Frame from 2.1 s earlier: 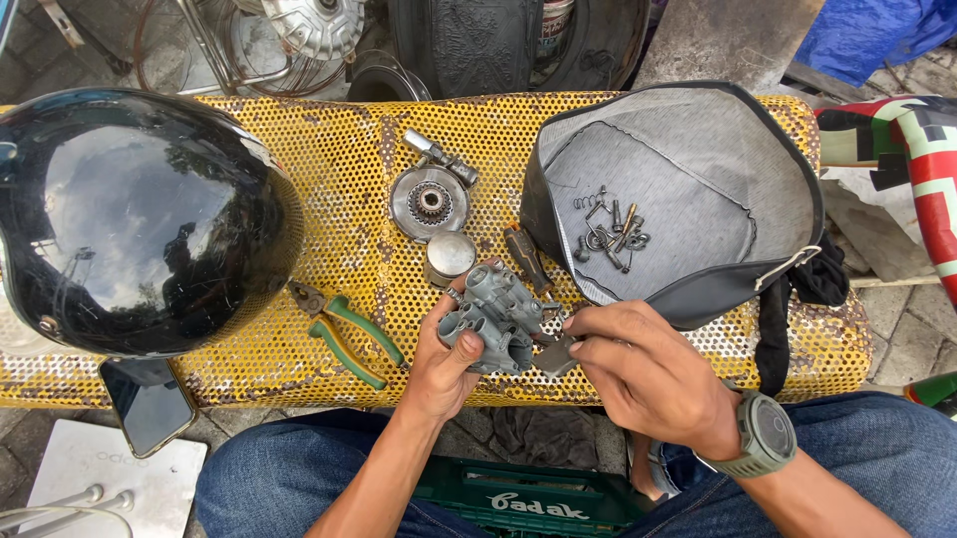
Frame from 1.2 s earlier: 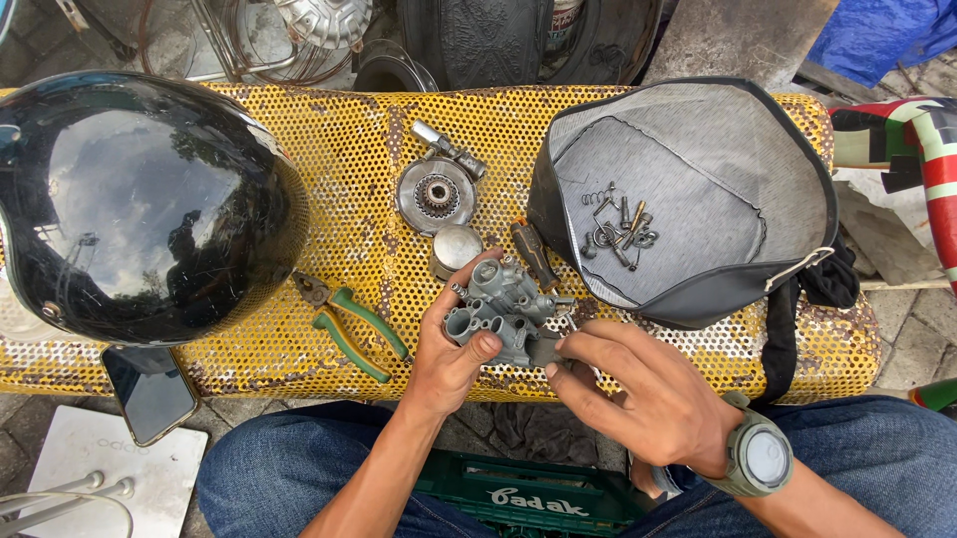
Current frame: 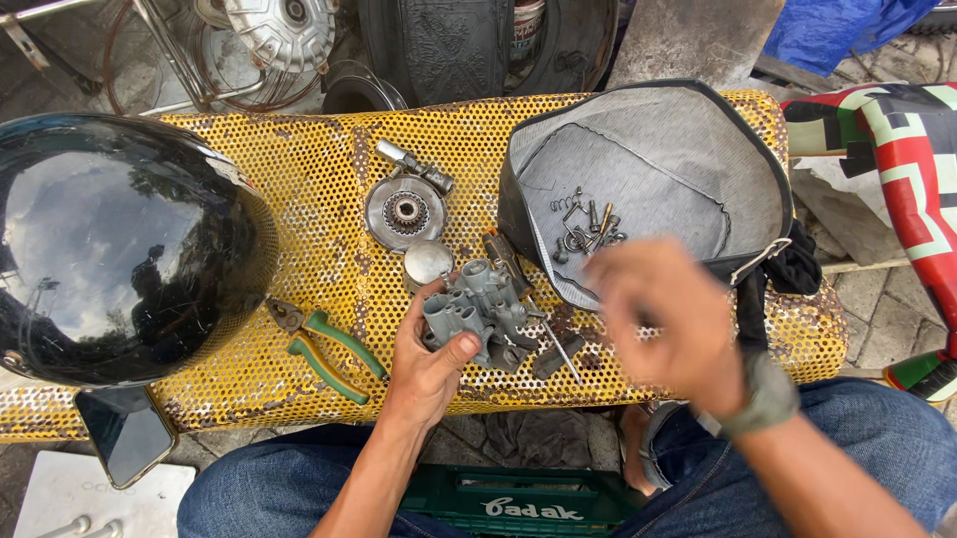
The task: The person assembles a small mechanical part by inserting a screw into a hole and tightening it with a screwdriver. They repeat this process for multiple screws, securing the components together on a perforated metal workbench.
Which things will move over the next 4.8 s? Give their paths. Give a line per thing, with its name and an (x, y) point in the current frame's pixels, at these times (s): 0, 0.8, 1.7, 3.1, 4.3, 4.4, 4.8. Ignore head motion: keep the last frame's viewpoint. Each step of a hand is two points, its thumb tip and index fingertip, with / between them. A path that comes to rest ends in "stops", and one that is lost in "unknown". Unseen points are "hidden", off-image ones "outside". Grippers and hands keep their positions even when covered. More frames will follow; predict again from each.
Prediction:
grey metal carburetor body: (476, 312) (467, 299) (465, 291) (455, 299) (448, 297) (454, 299) (458, 298)
small metal carburetor cover: (616, 236) (627, 226) (534, 332) (554, 357) stops
left hand: (470, 336)/(450, 280) (452, 322)/(444, 278) (456, 315)/(444, 264) (475, 341)/(422, 275) (465, 337)/(417, 270) (472, 341)/(422, 272) (479, 337)/(431, 271)
right hand: (614, 289)/(603, 312) (621, 234)/(626, 223) (542, 356)/(558, 356) (505, 363)/(509, 327) (504, 364)/(506, 328) (497, 366)/(497, 325) (500, 367)/(506, 331)

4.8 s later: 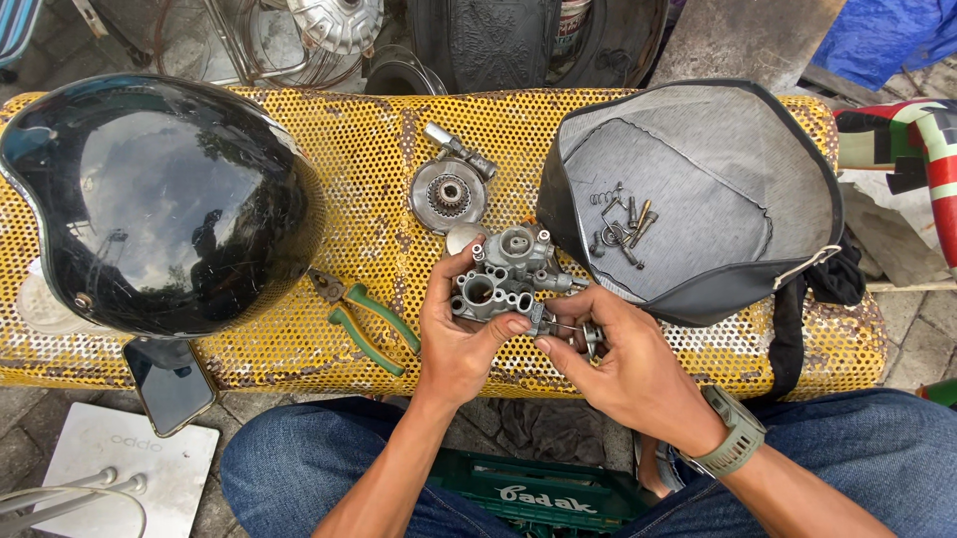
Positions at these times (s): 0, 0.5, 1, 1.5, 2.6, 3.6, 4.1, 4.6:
small metal carburetor cover: (592, 339) (582, 332) (571, 318) (587, 313) (580, 306) hidden hidden hidden
small coil spring: (601, 197) (601, 197) (601, 197) (601, 197) (611, 188) (566, 314) (570, 316) (578, 318)
left hand: (525, 317)/(480, 251) (511, 302)/(475, 245) (522, 306)/(478, 235) (539, 325)/(473, 234) (529, 319)/(465, 229) (532, 318)/(467, 231) stops
right hand: (543, 348)/(551, 313) (548, 352)/(552, 313) (559, 337)/(560, 297) (578, 332)/(581, 294) (608, 192)/(610, 181) (579, 325)/(566, 309) (569, 326)/(561, 308) (570, 324)/(571, 309)

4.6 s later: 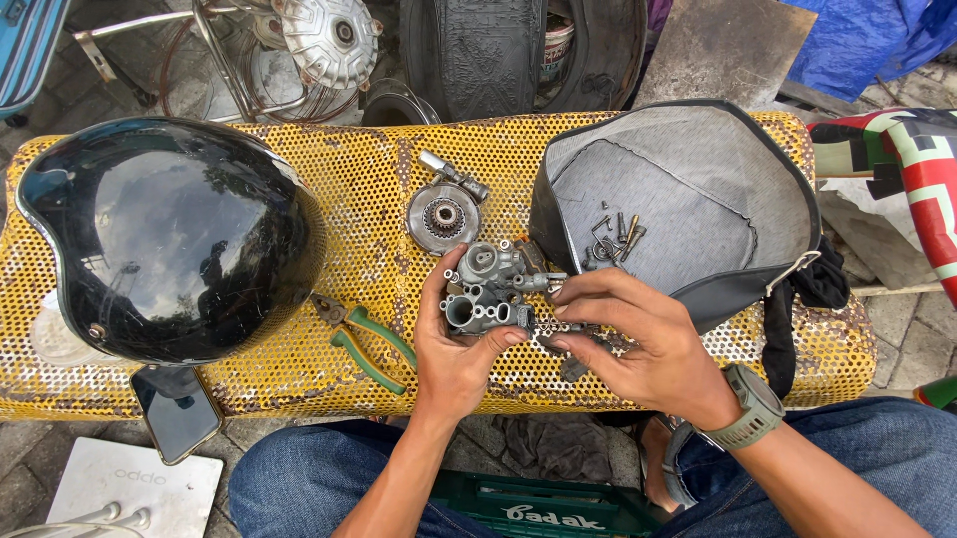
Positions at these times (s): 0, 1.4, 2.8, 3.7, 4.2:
left hand: (528, 332)/(462, 251) (539, 337)/(460, 259) (538, 337)/(470, 264) stops

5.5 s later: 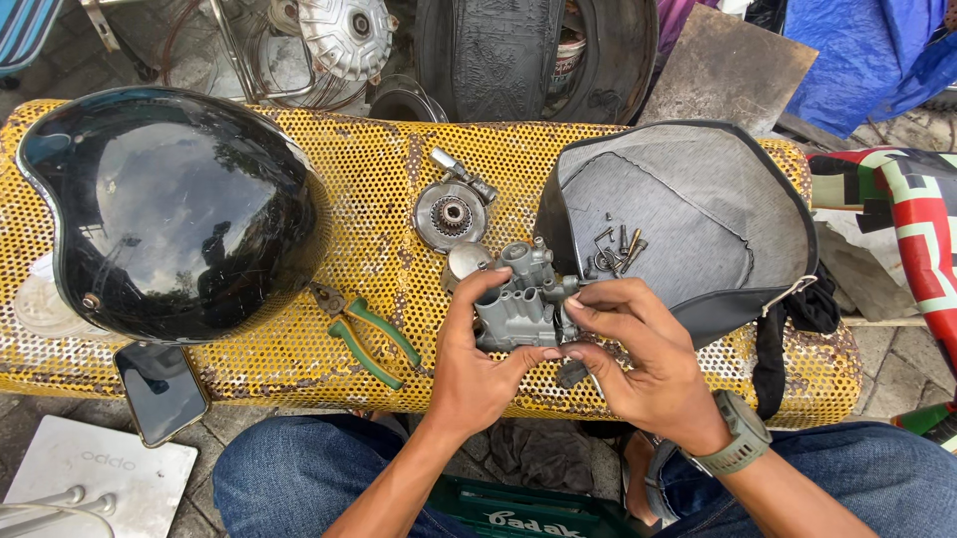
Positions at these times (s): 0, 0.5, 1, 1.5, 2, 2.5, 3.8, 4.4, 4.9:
grey metal carburetor body: (520, 302) (533, 316) (533, 327) (529, 329) (529, 330) (535, 335) (516, 309) (519, 310) (531, 323)
small metal carburetor cover: (567, 321) (572, 328) (571, 339) (567, 339) (563, 340) (568, 342) (545, 312) (554, 315) (566, 332)
small metal screw: hidden hidden hidden hidden hidden hidden hidden (611, 222) (575, 338)
left hand: (555, 348)/(508, 275) (564, 361)/(547, 294) (571, 369)/(560, 318) (567, 371)/(559, 314) (566, 364)/(554, 314) (571, 367)/(563, 324) (545, 333)/(537, 299) (556, 339)/(549, 306) (568, 355)/(561, 317)
right hand: (579, 344)/(572, 309) (592, 349)/(572, 317) (594, 350)/(570, 327) (583, 347)/(567, 326) (577, 350)/(557, 324) (585, 345)/(572, 335) (636, 225)/(627, 224) (609, 218)/(613, 216) (589, 339)/(577, 330)

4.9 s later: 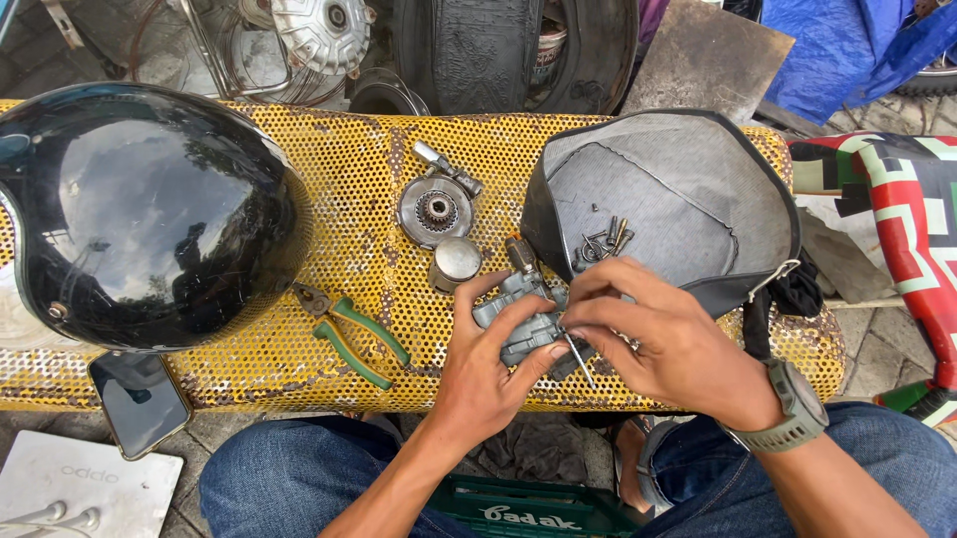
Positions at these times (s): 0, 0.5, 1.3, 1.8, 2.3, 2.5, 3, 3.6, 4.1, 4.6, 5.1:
right hand: (579, 331)/(567, 322) (579, 329)/(566, 325) (577, 326)/(572, 322) (578, 333)/(567, 322) (584, 330)/(569, 324) (582, 334)/(569, 324) (585, 332)/(573, 322) (583, 351)/(574, 330) stops

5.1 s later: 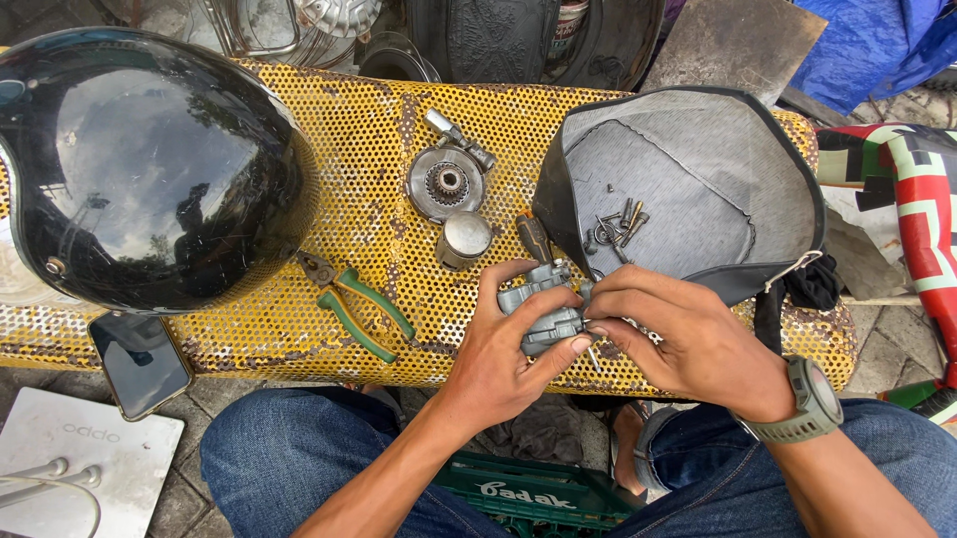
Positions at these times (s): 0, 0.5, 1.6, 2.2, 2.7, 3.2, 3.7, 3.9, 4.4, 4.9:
grey metal carburetor body: (541, 306) (541, 309) (534, 302) (580, 332) stops
small metal carburetor cover: (579, 320) (578, 321) (543, 300) (589, 330) stops
small metal screw: (588, 323) (587, 321) (543, 304) (589, 332) (582, 328) (582, 324) (590, 326) (591, 327) (596, 322) (602, 323)
black and orange screwdriver: (538, 248) (538, 248) (618, 205) (795, 228) (789, 218) (794, 220) (766, 204) (761, 211) (783, 203) (783, 212)
left hand: (579, 342)/(575, 302) (580, 341)/(572, 303) (536, 325)/(534, 283) (583, 354)/(588, 317) stops
right hand: (602, 328)/(592, 319) (599, 331)/(590, 314) (619, 288)/(621, 280) (692, 285)/(698, 266) (688, 281)/(695, 261) (666, 274)/(681, 241) (660, 277)/(643, 261) (650, 287)/(645, 256) (684, 269)/(672, 274) (691, 269)/(662, 257)

